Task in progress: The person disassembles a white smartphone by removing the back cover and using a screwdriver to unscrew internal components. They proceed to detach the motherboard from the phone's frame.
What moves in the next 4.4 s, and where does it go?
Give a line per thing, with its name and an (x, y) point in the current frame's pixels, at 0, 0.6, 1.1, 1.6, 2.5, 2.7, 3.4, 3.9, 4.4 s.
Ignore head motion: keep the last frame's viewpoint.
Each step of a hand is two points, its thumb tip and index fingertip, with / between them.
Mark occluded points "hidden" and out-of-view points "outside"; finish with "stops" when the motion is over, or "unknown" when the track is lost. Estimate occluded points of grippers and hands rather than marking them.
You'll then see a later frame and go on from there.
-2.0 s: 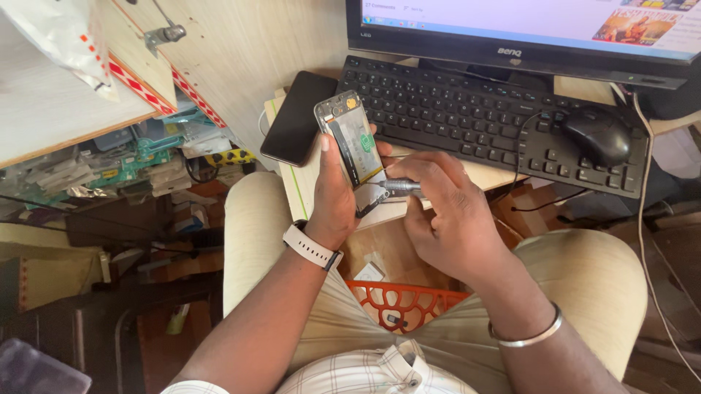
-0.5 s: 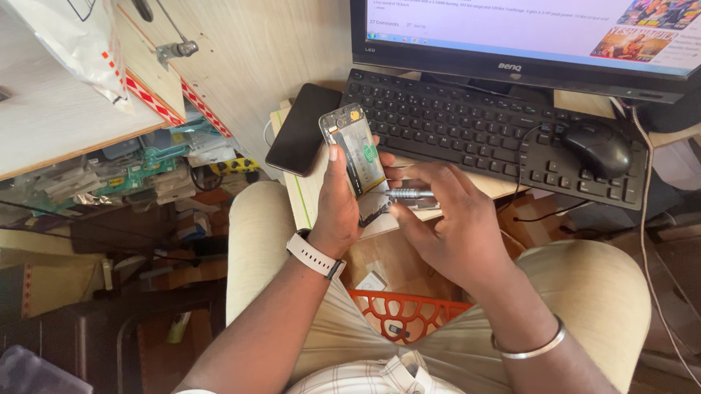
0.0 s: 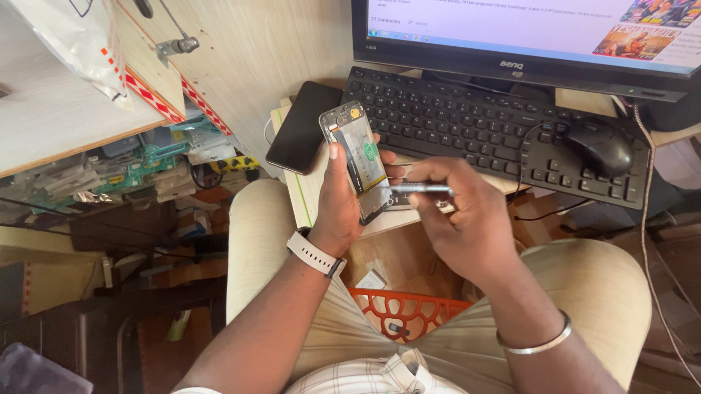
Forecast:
silver precision screwdriver: (416, 188) (433, 180) (413, 202) (404, 204) (409, 203) (445, 181) (413, 201) (403, 204) (405, 205)
right hand: (414, 196)/(419, 173) (434, 187)/(440, 169) (409, 210)/(411, 192) (408, 216)/(401, 192) (410, 210)/(407, 188) (446, 190)/(444, 167) (413, 209)/(411, 190) (401, 215)/(405, 191) (402, 212)/(406, 194)

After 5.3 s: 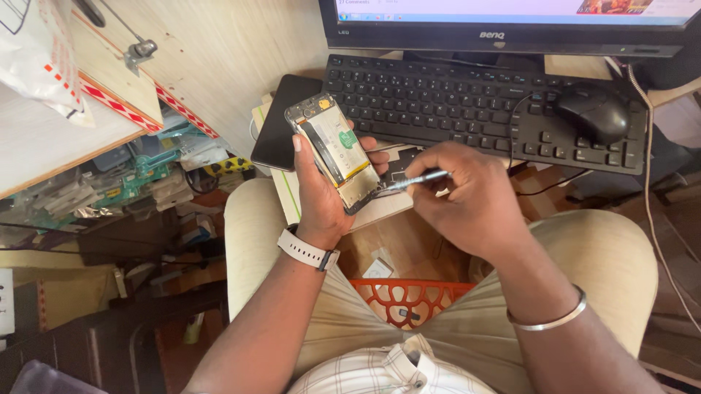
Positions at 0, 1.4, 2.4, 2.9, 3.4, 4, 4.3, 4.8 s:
silver precision screwdriver: (414, 181) (394, 188) (399, 184) (415, 173) (403, 185) (395, 189) (398, 189) (428, 165)
right hand: (414, 188)/(414, 173) (402, 204)/(390, 171) (394, 195)/(400, 171) (417, 182)/(418, 160) (402, 194)/(402, 175) (396, 204)/(394, 169) (395, 198)/(397, 172) (430, 172)/(424, 161)

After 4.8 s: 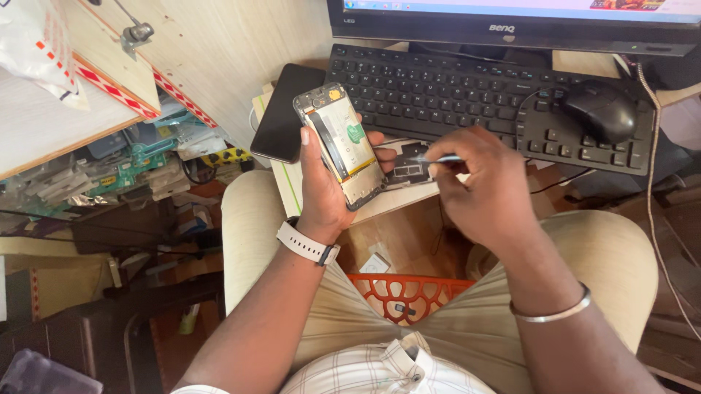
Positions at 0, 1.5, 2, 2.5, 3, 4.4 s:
silver precision screwdriver: (436, 160) (401, 187) (394, 189) (402, 188) (403, 189) (424, 174)
right hand: (437, 167)/(432, 155) (407, 196)/(408, 184) (413, 201)/(405, 195) (409, 197)/(399, 179) (403, 200)/(406, 174) (429, 183)/(425, 170)

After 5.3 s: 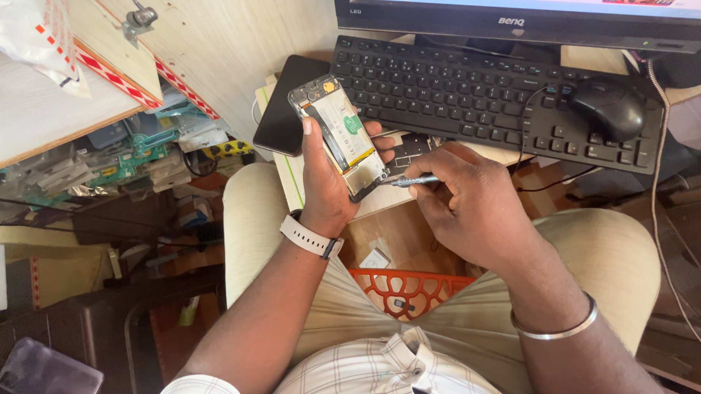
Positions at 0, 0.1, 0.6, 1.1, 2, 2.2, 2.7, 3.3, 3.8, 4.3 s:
silver precision screwdriver: (412, 181) (412, 181) (410, 180) (409, 181) (408, 181) (407, 181) (407, 182) (433, 165) (423, 170) (411, 169)
right hand: (417, 191)/(415, 177) (418, 191)/(415, 177) (423, 193)/(414, 176) (421, 193)/(413, 175) (422, 195)/(412, 177) (421, 194)/(410, 177) (410, 199)/(408, 168) (440, 173)/(435, 157) (428, 178)/(424, 164) (417, 186)/(413, 156)

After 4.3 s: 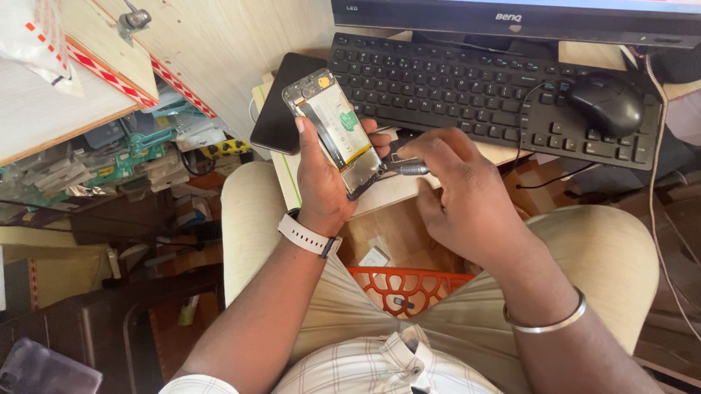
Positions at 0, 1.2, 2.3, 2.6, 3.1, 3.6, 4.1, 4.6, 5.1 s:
silver precision screwdriver: (409, 169) (411, 170) (418, 166) (417, 166) (413, 167) (416, 169) (417, 165) (419, 166) (423, 164)
right hand: (415, 185)/(411, 155) (414, 178)/(415, 153) (421, 175)/(419, 156) (420, 175)/(416, 157) (420, 178)/(415, 154) (410, 171)/(417, 154) (412, 180)/(419, 149) (417, 173)/(421, 153) (424, 174)/(423, 156)

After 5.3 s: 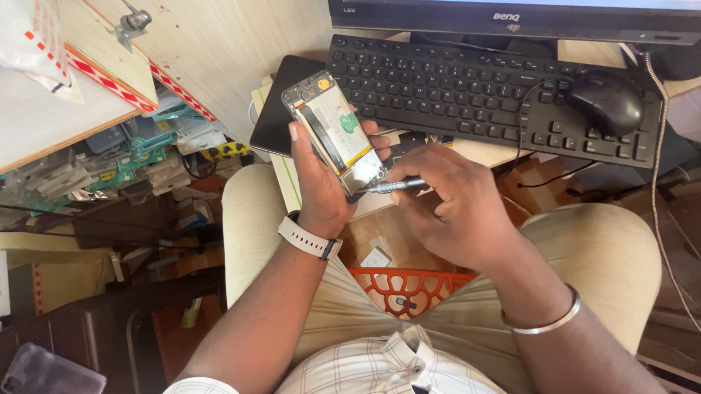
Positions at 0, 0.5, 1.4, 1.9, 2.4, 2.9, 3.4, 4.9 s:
silver precision screwdriver: (394, 186) (387, 179) (384, 180) (382, 177) (394, 173) (442, 148) (433, 152) (378, 178)
left hand: (286, 123)/(349, 108) (288, 128)/(351, 107) (301, 134)/(351, 103) (298, 132)/(351, 104) (295, 134)/(348, 105) (276, 124)/(345, 101) (287, 122)/(354, 110) (298, 128)/(354, 111)
right hand: (399, 196)/(397, 175) (390, 190)/(389, 169) (389, 194)/(384, 166) (384, 188)/(387, 163) (402, 183)/(399, 165) (444, 154)/(446, 140) (433, 158)/(434, 145) (371, 207)/(371, 169)

